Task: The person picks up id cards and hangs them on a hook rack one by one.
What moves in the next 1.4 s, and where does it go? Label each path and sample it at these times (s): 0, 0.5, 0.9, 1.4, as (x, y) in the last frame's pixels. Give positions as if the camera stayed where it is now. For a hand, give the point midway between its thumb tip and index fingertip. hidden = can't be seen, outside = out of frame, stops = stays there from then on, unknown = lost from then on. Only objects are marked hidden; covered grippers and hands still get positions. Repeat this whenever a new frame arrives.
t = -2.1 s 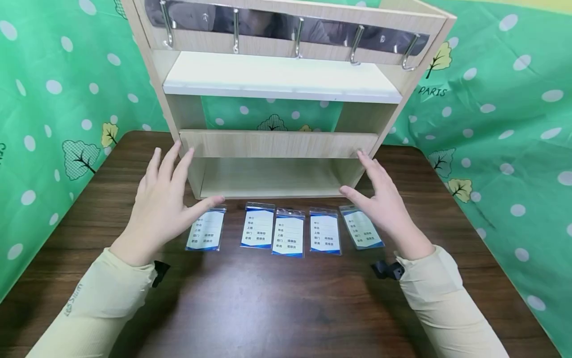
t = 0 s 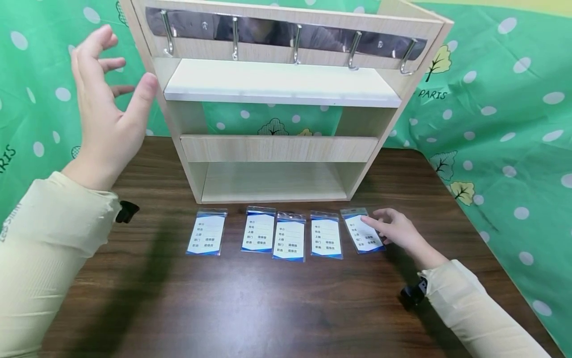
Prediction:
left hand: (136, 51) (131, 6) outside outside
right hand: (379, 216) (373, 221) (372, 223) (371, 229)

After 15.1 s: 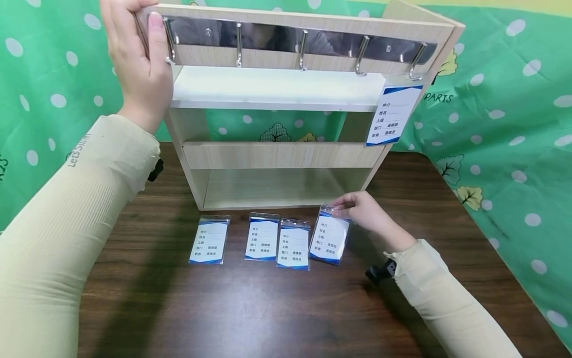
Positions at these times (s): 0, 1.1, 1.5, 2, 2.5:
blue and white ID card in clear sleeve: (330, 236) (319, 201) (320, 195) (318, 191) hidden
right hand: (341, 211) (342, 187) (342, 178) (339, 171) unknown

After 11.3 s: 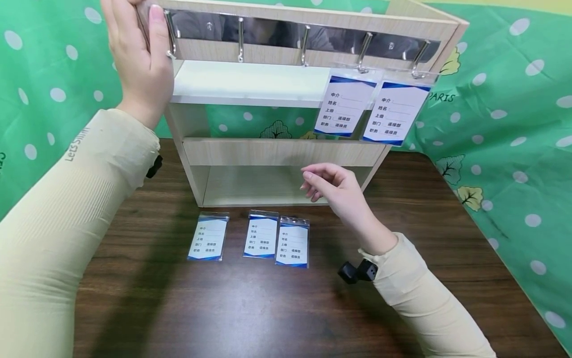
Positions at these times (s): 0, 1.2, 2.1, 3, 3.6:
right hand: (313, 174) (297, 189) (296, 204) (306, 210) (309, 219)

